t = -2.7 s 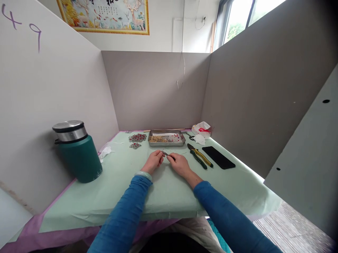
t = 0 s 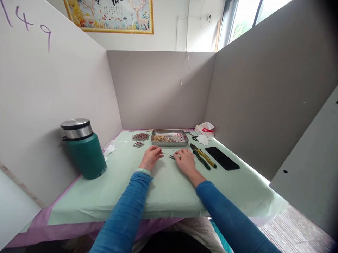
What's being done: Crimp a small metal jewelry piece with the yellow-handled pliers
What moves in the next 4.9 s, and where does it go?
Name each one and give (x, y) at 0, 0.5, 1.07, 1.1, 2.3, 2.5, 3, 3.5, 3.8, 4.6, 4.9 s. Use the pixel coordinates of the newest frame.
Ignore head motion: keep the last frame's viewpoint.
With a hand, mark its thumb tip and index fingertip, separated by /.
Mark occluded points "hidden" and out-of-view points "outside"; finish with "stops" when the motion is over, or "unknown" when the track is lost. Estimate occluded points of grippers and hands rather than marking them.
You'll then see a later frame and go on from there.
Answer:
small black-handled pliers: (175, 158) (183, 159) stops
yellow and green handled pliers: (202, 155) (202, 155) (202, 155) (202, 155) (202, 155) (202, 155) (202, 155) (204, 156) (202, 156) (170, 157) (168, 158)
left hand: (162, 148)/(159, 149) (161, 147)/(158, 148) (162, 148)/(158, 149) (162, 148)/(158, 149) (169, 152)/(168, 153) (168, 152)/(167, 153) (167, 151)/(167, 151) (166, 151)/(166, 150) (166, 152)/(166, 150) (161, 149)/(161, 145) (160, 148)/(160, 145)
right hand: (175, 154)/(174, 155) (193, 147)/(189, 143) (171, 149)/(168, 153) (169, 148)/(167, 153) (169, 151)/(169, 154) (169, 151)/(168, 154) (171, 150)/(168, 152) (195, 149)/(193, 147) (196, 156)/(200, 153) (167, 161)/(166, 157) (167, 162)/(163, 157)

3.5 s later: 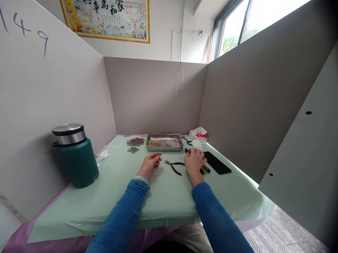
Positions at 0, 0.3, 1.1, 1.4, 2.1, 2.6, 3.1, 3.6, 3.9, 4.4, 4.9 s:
yellow and green handled pliers: (198, 161) (196, 161) (164, 163) (162, 163) (161, 166) stops
small metal jewelry piece: (161, 154) (161, 155) (155, 151) stops
left hand: (161, 156)/(161, 155) (161, 157)/(161, 155) (157, 154)/(156, 151) (155, 154)/(155, 150) (152, 154)/(155, 150) (153, 156)/(156, 152) stops
right hand: (190, 154)/(188, 152) (191, 161)/(194, 158) (162, 166)/(161, 162) (162, 167)/(158, 162) (161, 169)/(159, 166) (161, 170)/(158, 167) stops

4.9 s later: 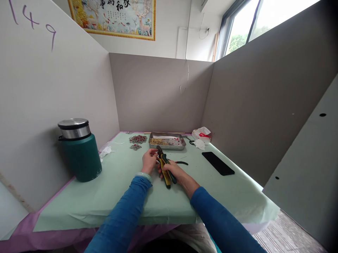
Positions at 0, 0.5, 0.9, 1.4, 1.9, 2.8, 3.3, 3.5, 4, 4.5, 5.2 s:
small metal jewelry piece: (157, 150) (157, 150) (156, 150) (156, 150) (156, 149) (152, 147) (150, 146) (149, 146) (148, 145) (153, 146) (165, 153)
left hand: (158, 154)/(157, 151) (157, 154)/(158, 151) (157, 153)/(157, 151) (156, 152)/(157, 151) (156, 152)/(156, 150) (151, 149)/(148, 144) (155, 146)/(154, 140) (159, 149)/(162, 146) (147, 144)/(149, 145) (152, 148)/(152, 145) (163, 154)/(164, 152)
right hand: (163, 170)/(160, 167) (163, 170)/(160, 166) (161, 171)/(159, 166) (162, 171)/(162, 166) (162, 171)/(161, 165) (162, 172)/(160, 167) (161, 173)/(160, 168) (162, 172)/(161, 167) (163, 168)/(160, 163) (162, 168)/(161, 161) (170, 154)/(167, 153)

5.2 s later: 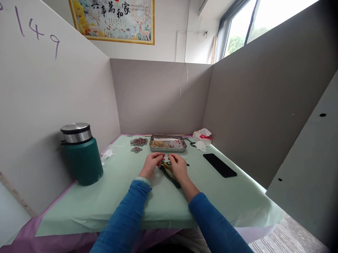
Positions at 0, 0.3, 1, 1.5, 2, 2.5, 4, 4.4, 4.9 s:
yellow and green handled pliers: (168, 173) (168, 173) (168, 170) (171, 163) (166, 165) (168, 165) (169, 167) stops
small metal jewelry piece: (166, 155) (167, 157) (159, 153) (156, 151) (157, 151) (156, 150) (157, 152) stops
left hand: (164, 157)/(165, 155) (169, 158)/(168, 162) (161, 153)/(160, 153) (157, 151)/(157, 151) (157, 152)/(157, 152) (156, 151)/(157, 153) (159, 153)/(158, 156) stops
right hand: (171, 156)/(168, 156) (170, 157)/(167, 158) (163, 170)/(166, 166) (168, 160)/(166, 160) (166, 170)/(161, 161) (169, 169)/(162, 162) (170, 173)/(163, 166) (167, 174)/(163, 165) (165, 176)/(166, 174)

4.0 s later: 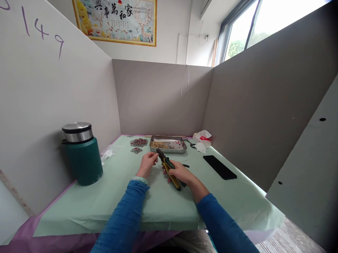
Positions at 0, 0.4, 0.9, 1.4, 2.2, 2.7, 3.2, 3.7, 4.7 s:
right hand: (170, 174)/(163, 167) (167, 175)/(163, 166) (165, 177)/(167, 175) (168, 177)/(167, 172) (168, 176)/(167, 171) (169, 176)/(167, 171) (168, 176)/(167, 172) (168, 176)/(168, 173) (170, 175)/(165, 167)

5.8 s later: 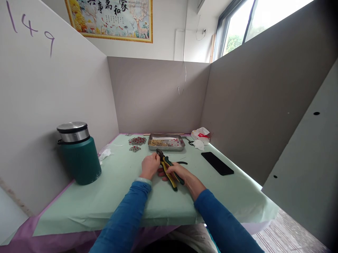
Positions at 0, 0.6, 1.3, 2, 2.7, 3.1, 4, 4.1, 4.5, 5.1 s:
left hand: (157, 155)/(157, 159) (157, 156)/(159, 161) (158, 155)/(159, 161) (158, 154)/(156, 158) (158, 155)/(160, 159) (157, 150)/(155, 152) (156, 153)/(156, 160) (157, 153)/(157, 156) (159, 155)/(162, 152) (151, 149)/(150, 148)

